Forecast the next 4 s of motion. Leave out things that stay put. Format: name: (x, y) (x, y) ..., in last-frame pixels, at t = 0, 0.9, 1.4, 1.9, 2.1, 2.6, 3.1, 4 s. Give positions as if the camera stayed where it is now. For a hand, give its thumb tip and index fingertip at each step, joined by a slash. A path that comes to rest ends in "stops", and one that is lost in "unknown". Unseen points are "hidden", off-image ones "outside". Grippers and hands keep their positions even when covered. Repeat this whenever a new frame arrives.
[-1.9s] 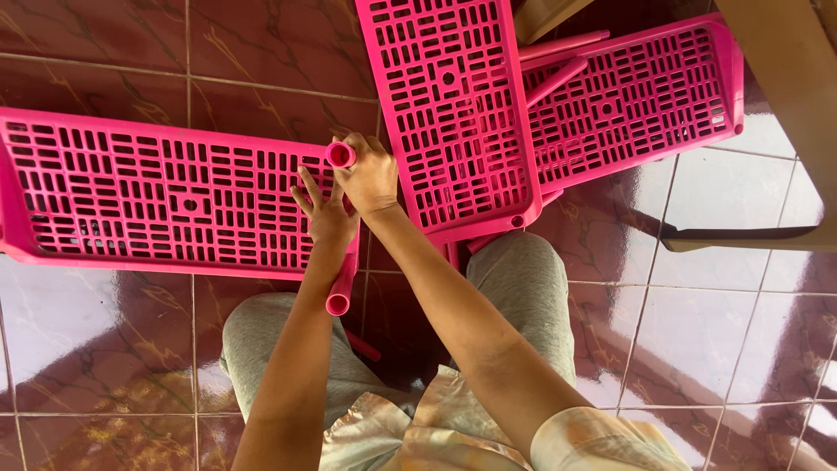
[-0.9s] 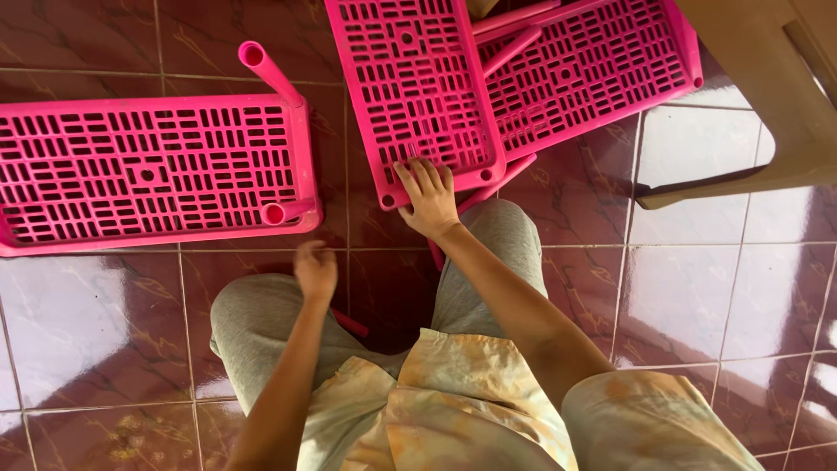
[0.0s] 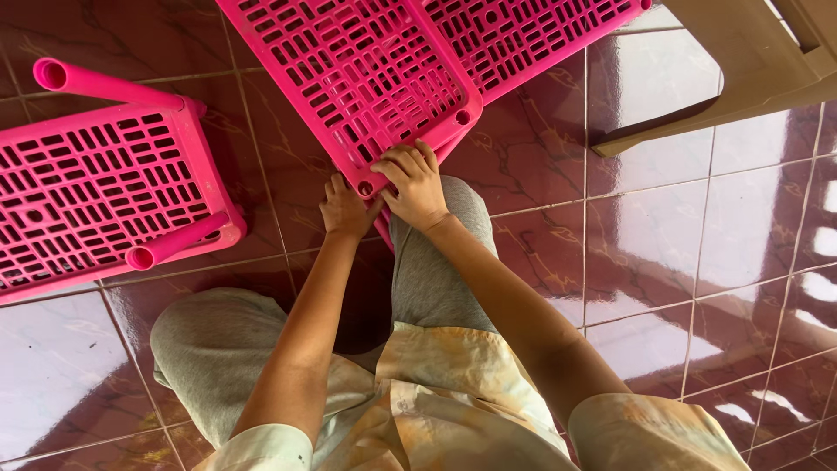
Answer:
pink slotted shelf with upright legs: (35, 216) (35, 216) (35, 216) (35, 216) outside (55, 125) (4, 119) (54, 123)
pink slotted shelf: (343, 46) (317, 2) outside stops
pink plastic tube: hidden (310, 263) (328, 207) (307, 237) (304, 227) (279, 152) (250, 37) (238, 16)
pink plastic tube: hidden (289, 192) (274, 224) stops
left hand: (383, 203)/(354, 176) (311, 214)/(303, 221) (322, 224)/(312, 193) (222, 211)/(158, 188) (220, 173)/(210, 160) (250, 132)/(218, 99) outside outside
right hand: (383, 185)/(376, 167) (388, 185)/(369, 163) (329, 174)/(335, 162) (260, 174)/(261, 167) (259, 179)/(259, 163) (192, 108)/(212, 28) (223, 52)/(223, 37) (221, 45)/(215, 26)

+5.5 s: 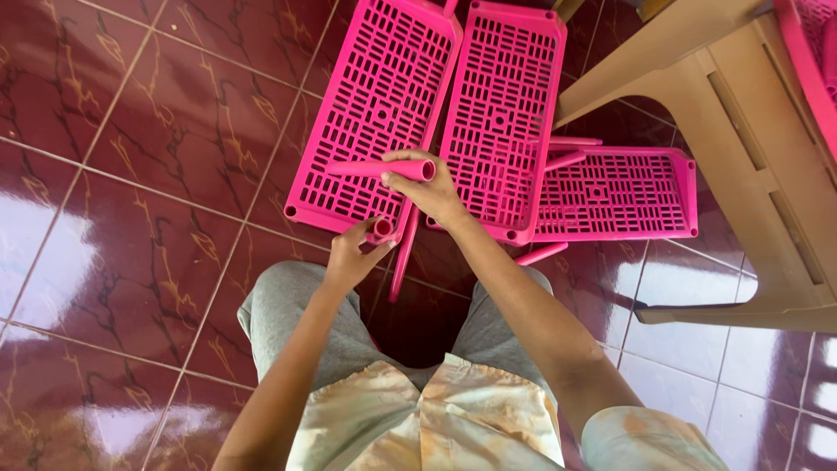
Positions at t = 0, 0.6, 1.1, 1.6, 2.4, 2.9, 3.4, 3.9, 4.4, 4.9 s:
pink plastic tube: (379, 169) (312, 203) (288, 245) (313, 252) (319, 262) (306, 247) (280, 235) stops
left hand: (388, 243)/(376, 221) (307, 223)/(265, 192) (292, 233)/(288, 213) (287, 243)/(276, 223) (286, 235)/(288, 231) (289, 240)/(291, 236) (295, 249)/(289, 256) (300, 251)/(291, 254) (300, 248)/(295, 253) (284, 238)/(288, 240)
right hand: (384, 178)/(383, 161) (318, 223)/(301, 202) (282, 267)/(271, 242) (305, 268)/(302, 250) (320, 282)/(311, 270) (298, 255)/(293, 247) (263, 236)/(279, 241) (265, 232)/(280, 236) (274, 238)/(289, 236) (262, 230)/(284, 244)

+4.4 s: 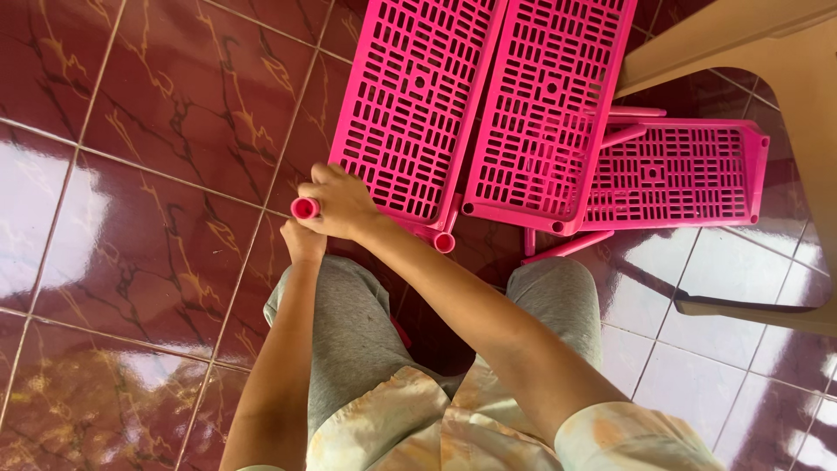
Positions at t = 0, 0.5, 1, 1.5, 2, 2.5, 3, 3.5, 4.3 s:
pink slotted shelf with upright legs: (420, 82) (419, 78) (411, 78) (403, 76) (348, 78) (287, 81) (281, 88) (269, 114) (285, 145)
pink plastic tube: (311, 205) (309, 210) (289, 197) (243, 165) (124, 104) (19, 71) (5, 65) outside outside
left hand: (321, 214)/(316, 219) (304, 204)/(308, 204) (274, 195)/(274, 189) (381, 235)/(364, 197) (233, 195)/(211, 190) (112, 176)/(88, 171) (96, 177)/(77, 176) (69, 193)/(44, 182) (149, 151)/(39, 149)
right hand: (299, 211)/(314, 209) (285, 201)/(309, 218) (278, 224)/(307, 181) (384, 205)/(389, 172) (423, 193)/(437, 154) (454, 77)/outside (440, 51)/outside (441, 58)/(438, 38) (501, 164)/(533, 128)

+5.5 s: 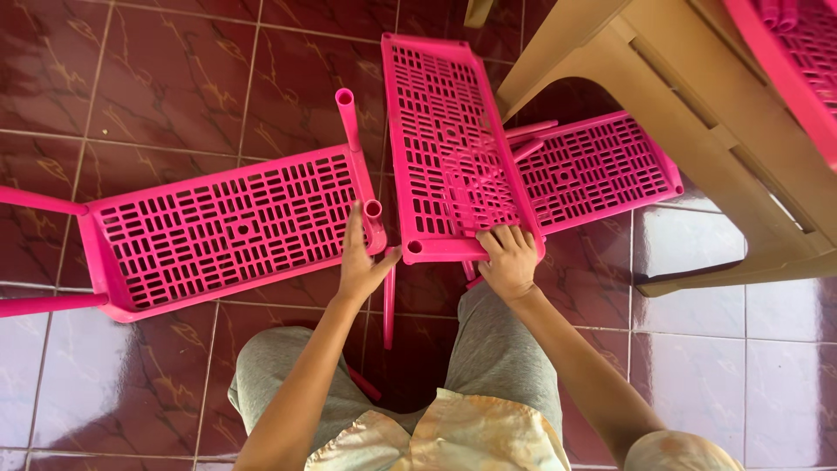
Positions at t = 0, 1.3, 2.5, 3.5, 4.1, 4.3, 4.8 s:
pink slotted shelf with upright legs: (242, 229) (242, 229) (195, 290) (184, 315) (192, 310) (213, 308) (263, 273)
pink slotted shelf: (450, 135) (290, 282) (204, 286) (159, 275) (164, 276) (166, 269) (234, 246)
pink plastic tube: (33, 200) hidden outside outside outside hidden hidden
left hand: (401, 250)/(356, 205) (266, 335)/(261, 291) (174, 362)/(165, 311) (152, 358)/(139, 313) (148, 357)/(137, 319) (153, 349)/(144, 308) (194, 325)/(191, 279)
right hand: (484, 255)/(479, 237) (489, 353)/(490, 363) (349, 306)/(361, 259) (340, 228)/(301, 152) (334, 219)/(332, 206) (369, 225)/(372, 212) (404, 260)/(419, 258)

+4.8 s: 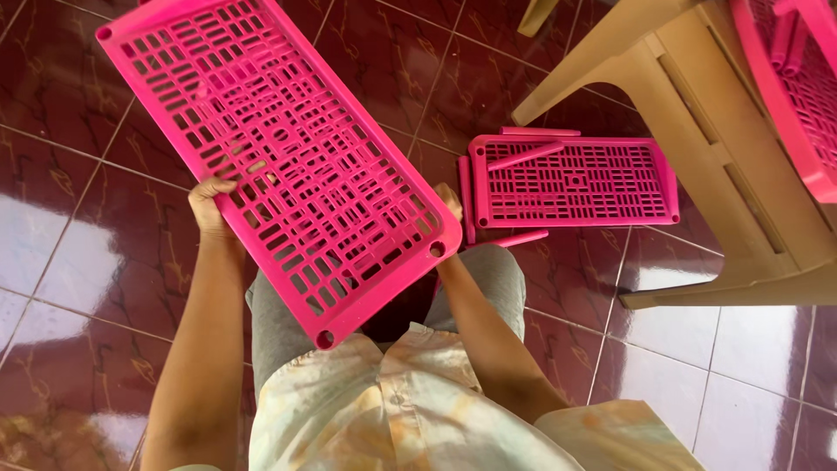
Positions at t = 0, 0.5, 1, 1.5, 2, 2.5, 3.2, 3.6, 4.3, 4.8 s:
pink slotted shelf with upright legs: (294, 170) (322, 169) stops
pink slotted shelf: (280, 135) (291, 124) (277, 69) (281, 62) (305, 97) (311, 110) stops
left hand: (229, 186)/(235, 153) (241, 170)/(245, 140) (185, 173)/(253, 140) (294, 226)/(307, 213) (282, 204)/(283, 201) (290, 186)/(290, 189) (296, 201)/(296, 197) (307, 201)/(304, 199) (305, 203)/(304, 203) (308, 205)/(304, 212)
right hand: (413, 204)/(427, 205) (477, 193)/(444, 196) (416, 178)/(410, 172) (407, 153)/(405, 143) (421, 157)/(414, 144) (392, 188)/(392, 165) (408, 183)/(410, 165) (413, 189)/(413, 174) (405, 190)/(413, 178) (413, 196)/(413, 181)

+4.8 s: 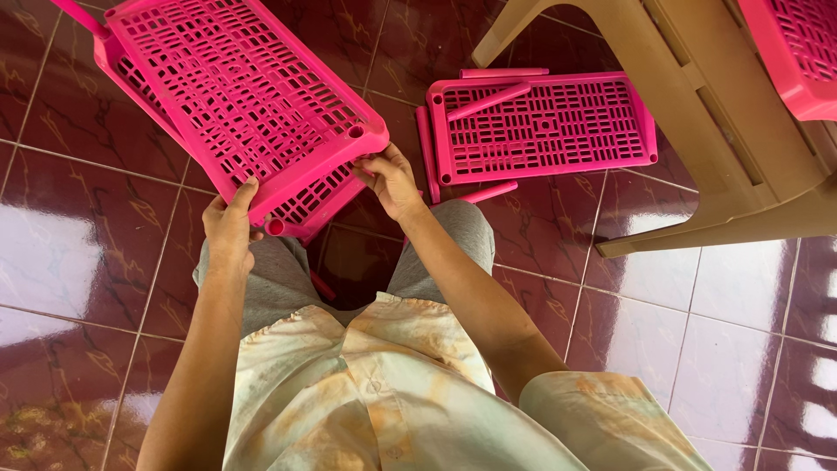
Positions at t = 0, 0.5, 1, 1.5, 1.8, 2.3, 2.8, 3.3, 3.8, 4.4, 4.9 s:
pink slotted shelf: (235, 79) (236, 77) (240, 79) (244, 90) (251, 97) (263, 102) (244, 105) (212, 98) (199, 103) (181, 57) (212, 60)
left hand: (251, 180)/(252, 188) (252, 187)/(254, 197) (258, 199)/(263, 207) (271, 213)/(277, 210) (288, 212)/(295, 207) (289, 208)/(295, 202) (301, 204)/(305, 205) (320, 224)/(319, 221) (332, 230)/(312, 215) (333, 237)/(309, 210) (317, 232)/(301, 211)
right hand: (366, 158)/(365, 142) (371, 144)/(366, 145) (356, 139)/(358, 141) (374, 141)/(376, 139) (390, 139)/(390, 137) (398, 145)/(397, 144) (405, 147)/(402, 148) (405, 148)/(397, 147) (402, 149)/(393, 151) (401, 151)/(394, 146) (396, 151)/(388, 145)

